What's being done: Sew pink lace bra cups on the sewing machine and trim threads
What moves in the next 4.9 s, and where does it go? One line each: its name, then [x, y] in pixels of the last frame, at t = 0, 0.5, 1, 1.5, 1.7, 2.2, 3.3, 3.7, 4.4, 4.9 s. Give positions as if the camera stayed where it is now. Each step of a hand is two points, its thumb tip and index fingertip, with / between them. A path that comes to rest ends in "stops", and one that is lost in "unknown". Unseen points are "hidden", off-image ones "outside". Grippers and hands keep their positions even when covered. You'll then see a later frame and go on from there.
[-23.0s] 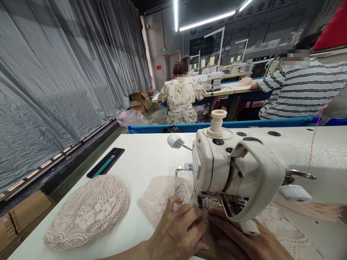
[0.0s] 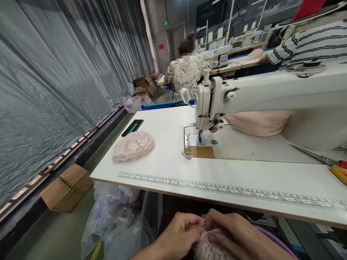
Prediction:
pink lace bra cup with mesh lining: [210, 246] [202, 241] [196, 238] [190, 238] [195, 242] [196, 243] [192, 256] [198, 258] [199, 254] [192, 253]
left hand: [211, 228]/[211, 239] [204, 245]/[205, 240] [194, 236]/[195, 237] [189, 235]/[188, 238] [191, 242]/[188, 248] [197, 250]/[184, 242] outside outside outside/[188, 256] [185, 258]/[183, 256]

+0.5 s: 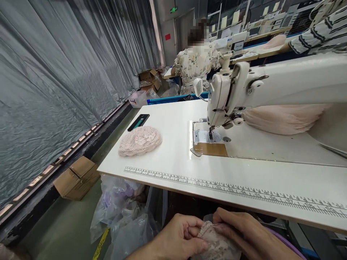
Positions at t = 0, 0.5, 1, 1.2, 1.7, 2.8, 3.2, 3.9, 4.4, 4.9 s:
pink lace bra cup with mesh lining: [215, 243] [207, 239] [200, 238] [205, 243] [207, 244] [203, 257] outside [210, 255] [202, 254] [210, 253]
left hand: [219, 249]/[217, 243] [204, 237]/[205, 238] [200, 236]/[198, 238] [202, 243]/[198, 248] [209, 253]/[193, 242] outside outside outside/[198, 257] [196, 259]/[192, 256] outside/[197, 258]
right hand: [218, 223]/[220, 235] [204, 217]/[209, 229] [220, 233]/[203, 214] [215, 257]/[193, 221] [216, 240]/[216, 247] outside outside outside outside outside

